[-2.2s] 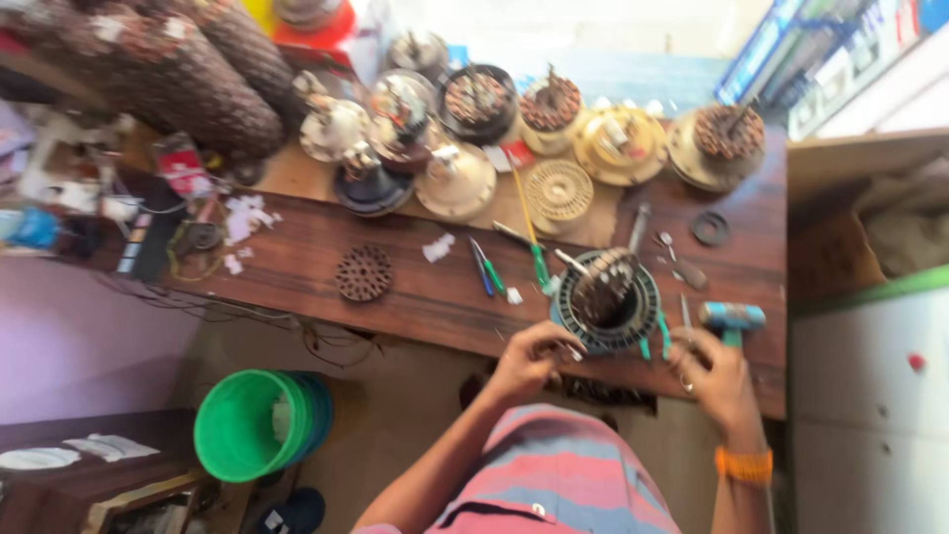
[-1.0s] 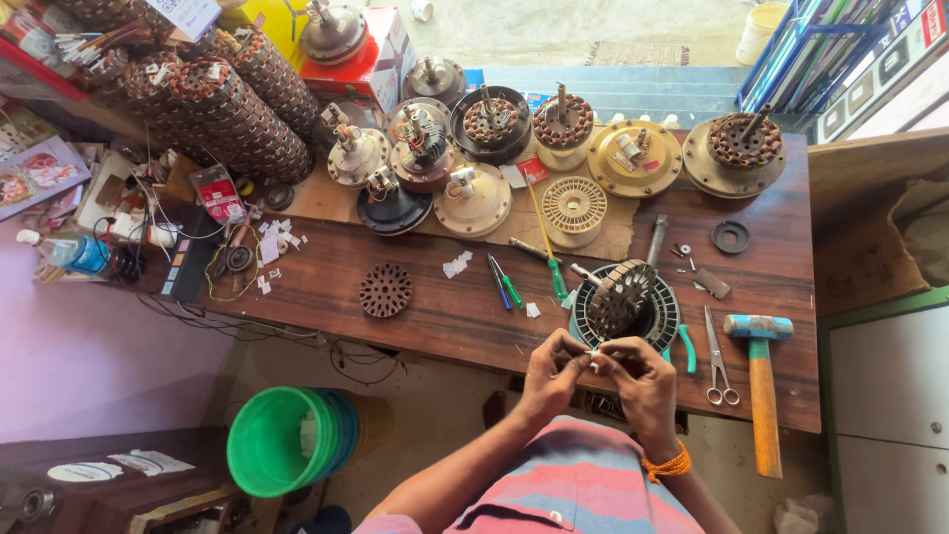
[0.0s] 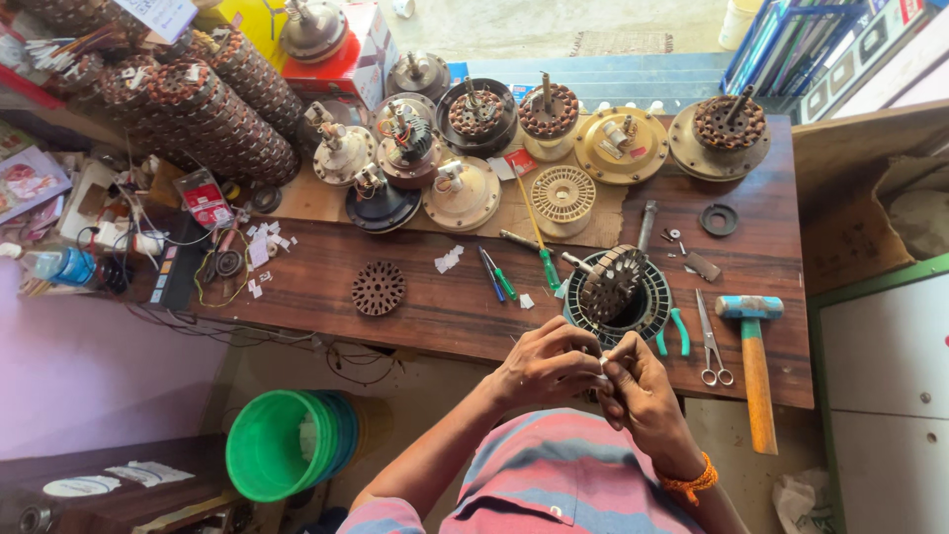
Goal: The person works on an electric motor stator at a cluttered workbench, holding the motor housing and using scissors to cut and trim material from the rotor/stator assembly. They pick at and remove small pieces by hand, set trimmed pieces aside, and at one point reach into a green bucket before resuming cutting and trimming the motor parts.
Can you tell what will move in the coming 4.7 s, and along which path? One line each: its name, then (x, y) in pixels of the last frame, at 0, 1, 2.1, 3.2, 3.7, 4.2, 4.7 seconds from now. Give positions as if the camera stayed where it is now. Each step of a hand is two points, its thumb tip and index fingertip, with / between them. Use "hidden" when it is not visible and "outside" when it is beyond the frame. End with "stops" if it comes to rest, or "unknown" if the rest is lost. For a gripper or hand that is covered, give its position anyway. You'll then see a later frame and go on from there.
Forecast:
small white insulation paper piece: (603, 362) (583, 376) (600, 272) hidden hidden hidden hidden
small white insulation paper piece: hidden hidden hidden hidden (523, 294) (600, 314) (659, 337)
slotted motor stator with shaft: (609, 285) (609, 285) (604, 277) (652, 251) stops
left hand: (603, 382)/(601, 369) (573, 373)/(572, 375) (587, 298)/(582, 263) (517, 282)/(522, 259) (536, 324)/(532, 277) (588, 318)/(593, 304) (654, 338)/(648, 323)
right hand: (608, 360)/(612, 364) (590, 383)/(593, 383) (606, 282)/(612, 272) (651, 363)/(656, 356) (663, 344)/(665, 337) (678, 318)/(673, 308) (673, 337)/(659, 338)

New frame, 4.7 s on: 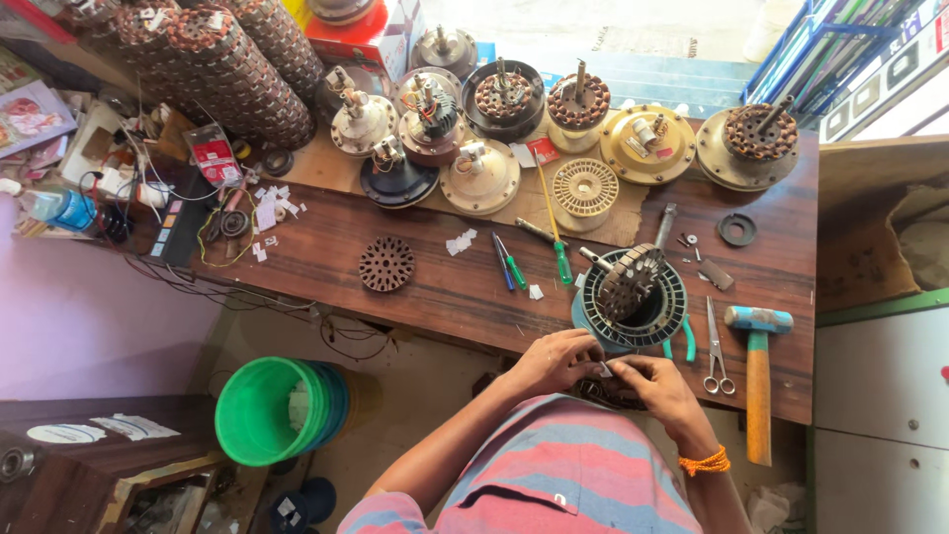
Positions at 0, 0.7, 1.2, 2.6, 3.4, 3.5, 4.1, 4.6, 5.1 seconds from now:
steel scissors: (715, 349) (715, 349) (711, 352) (634, 365) (607, 350) (605, 349) (602, 348) (597, 349) (695, 337)
small white insulation paper piece: (603, 369) (617, 353) (621, 343) (655, 308) (622, 275) (619, 274) (606, 273) (595, 270) (582, 264)
left hand: (598, 371)/(596, 359) (617, 362)/(621, 355) (625, 347)/(628, 347) (649, 308)/(649, 291) (616, 277)/(623, 272) (614, 275)/(621, 270) (606, 272)/(611, 270) (592, 272)/(603, 270) (575, 262)/(585, 255)
right hand: (615, 370)/(606, 369) (664, 358)/(671, 356) (711, 371)/(721, 368) (647, 420)/(608, 377) (623, 396)/(601, 376) (620, 396)/(600, 379) (606, 393)/(587, 370) (607, 395)/(601, 386) (675, 357)/(678, 346)

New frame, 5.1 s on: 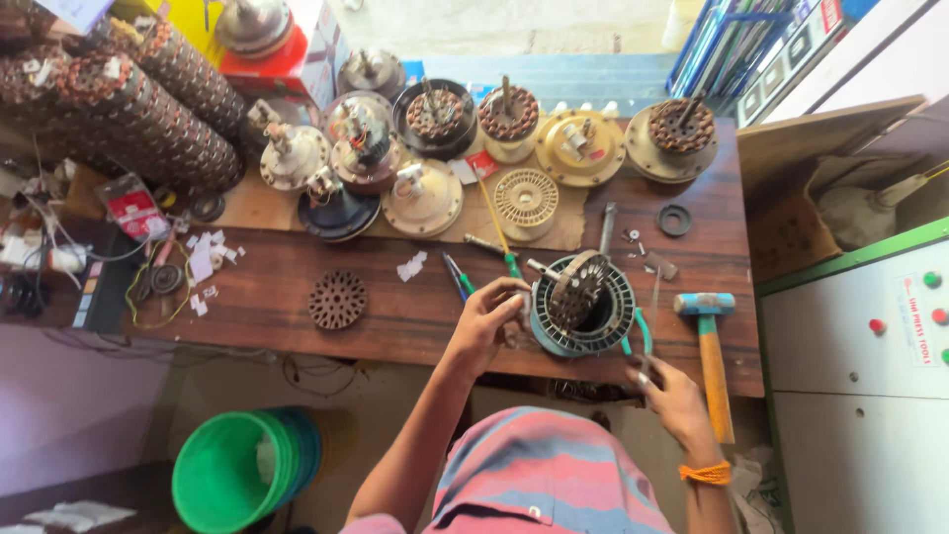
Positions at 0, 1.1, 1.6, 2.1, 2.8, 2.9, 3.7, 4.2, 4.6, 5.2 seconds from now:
steel scissors: (651, 334) (636, 326) (636, 331) (593, 343) (549, 368) (547, 370) (559, 368) (679, 348) (670, 332) (670, 332)
small white insulation paper piece: (525, 301) (589, 355) (588, 355) (549, 322) (522, 305) (519, 307) (522, 306) (513, 311) (564, 345) (582, 355)
left hand: (517, 301)/(526, 292) (584, 369)/(584, 339) (586, 373)/(587, 364) (555, 331)/(551, 308) (519, 312)/(529, 302) (520, 311)/(529, 303) (513, 305)/(518, 301) (507, 312)/(515, 299) (560, 348)/(559, 317) (578, 359)/(577, 348)
right hand: (628, 373)/(630, 360) (593, 368)/(599, 352) (586, 365)/(594, 349) (572, 387)/(561, 354) (557, 441)/(530, 409) (553, 440)/(530, 410) (570, 418)/(556, 410) (658, 368)/(682, 363) (645, 359)/(633, 340) (589, 366)/(589, 358)

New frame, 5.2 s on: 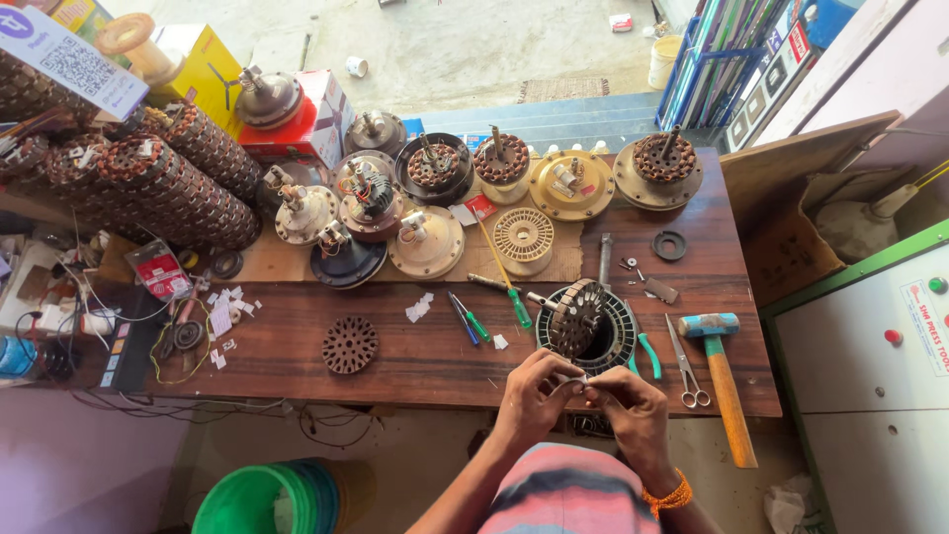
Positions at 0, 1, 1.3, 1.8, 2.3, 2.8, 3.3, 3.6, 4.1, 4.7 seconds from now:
small white insulation paper piece: (580, 381) (581, 386) (588, 395) (574, 378) (529, 332) (537, 298) (535, 283) hidden hidden hidden
small white insulation paper piece: (500, 341) (500, 341) (500, 341) (500, 341) (500, 341) (500, 341) (500, 341) (500, 341) (500, 341) (462, 313)
slotted motor stator with shaft: (575, 317) (575, 317) (575, 317) (575, 317) (533, 300) (548, 301) (551, 294) (555, 292) (588, 292) (588, 292)
left hand: (575, 385)/(573, 374) (582, 402)/(580, 377) (592, 410)/(579, 401) (577, 379)/(562, 389) (509, 336)/(495, 302) (526, 328)/(517, 287) (525, 315)/(517, 277) (531, 314)/(522, 274) (448, 305)/(443, 295) (456, 297)/(451, 289)
right hand: (589, 392)/(588, 384) (587, 381)/(592, 383) (599, 395)/(599, 393) (585, 387)/(587, 382) (534, 339)/(538, 334) (540, 298)/(547, 297) (544, 287)/(549, 279) (533, 281)/(535, 270) (608, 359)/(613, 356) (629, 380)/(628, 382)

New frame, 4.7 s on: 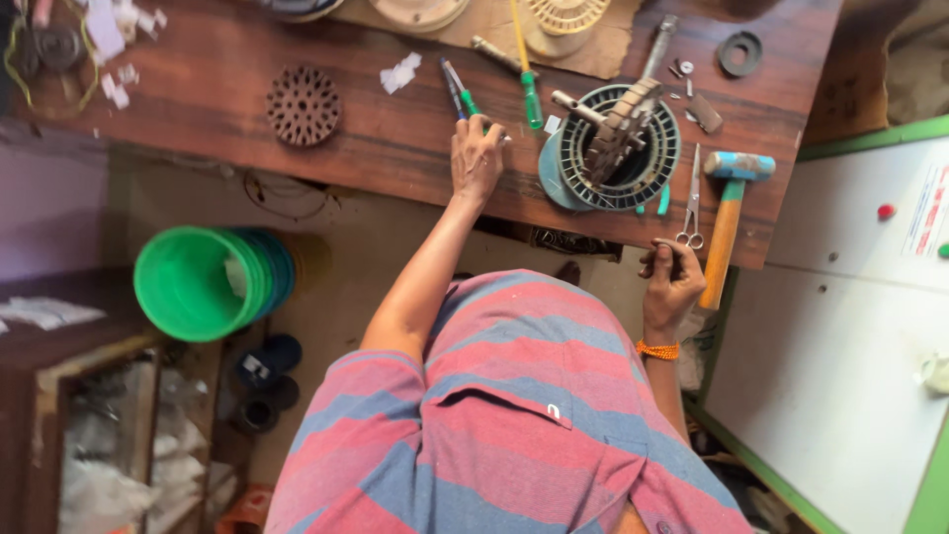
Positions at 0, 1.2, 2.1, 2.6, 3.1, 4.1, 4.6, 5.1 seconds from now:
steel scissors: (692, 202) (692, 202) (692, 202) (747, 196) (750, 218) (708, 208) (720, 196) (711, 201)
small white insulation paper piece: (504, 138) (584, 244) (587, 231) (588, 211) (589, 189) (622, 171) (612, 157) (612, 158)
left hand: (511, 123)/(508, 112) (607, 248)/(630, 210) (658, 241)/(660, 233) (655, 188)/(652, 183) (703, 163)/(696, 154) (792, 126)/(795, 116) (775, 111)/(783, 105) (763, 113)/(768, 108)
right hand: (662, 245)/(656, 244) (618, 241)/(622, 234) (647, 244)/(656, 244) (755, 219)/(773, 214) (760, 245)/(800, 223) (788, 294)/(707, 244) (835, 276)/(721, 226) (807, 275)/(707, 228)

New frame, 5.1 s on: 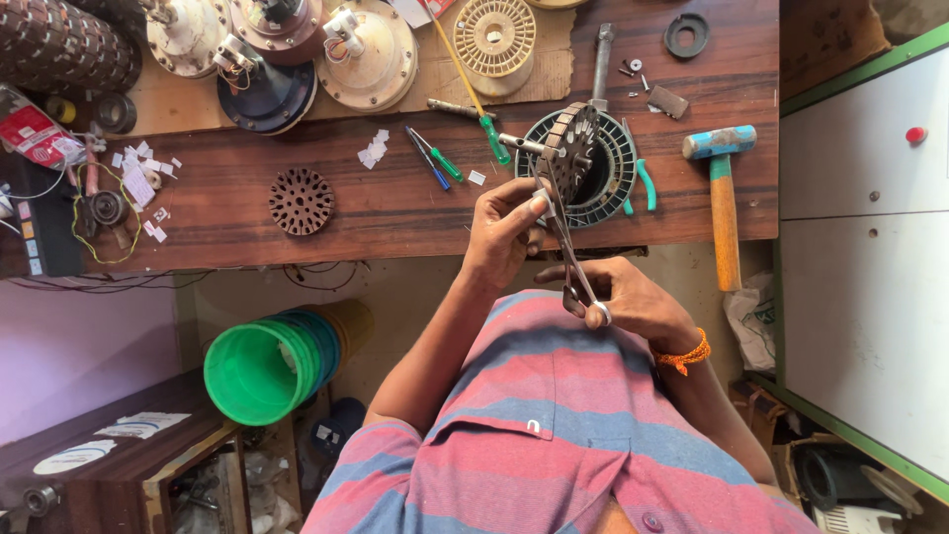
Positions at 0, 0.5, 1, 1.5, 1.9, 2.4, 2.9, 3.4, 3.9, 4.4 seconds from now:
steel scissors: (568, 251) (561, 260) (561, 267) (637, 207) (615, 211) (665, 199) (678, 162) (604, 218) (606, 209) (603, 217)
small white insulation paper piece: (541, 200) (530, 219) (523, 229) (545, 219) (575, 227) (611, 237) (595, 198) (575, 148) (580, 140) (570, 140)
left hand: (541, 199)/(552, 190) (528, 217)/(538, 207) (518, 228)/(529, 222) (545, 225)/(556, 203) (555, 249)/(570, 230) (609, 248)/(608, 240) (637, 223)/(639, 208) (580, 157)/(573, 102) (578, 144)/(584, 125) (573, 140)/(576, 129)
right hand: (581, 325)/(542, 286) (582, 344)/(566, 323) (586, 353)/(577, 327) (616, 290)/(581, 255) (572, 251)/(575, 224) (611, 251)/(620, 237) (624, 219)/(628, 201) (667, 294)/(615, 289) (669, 291)/(611, 268) (664, 290)/(616, 268)

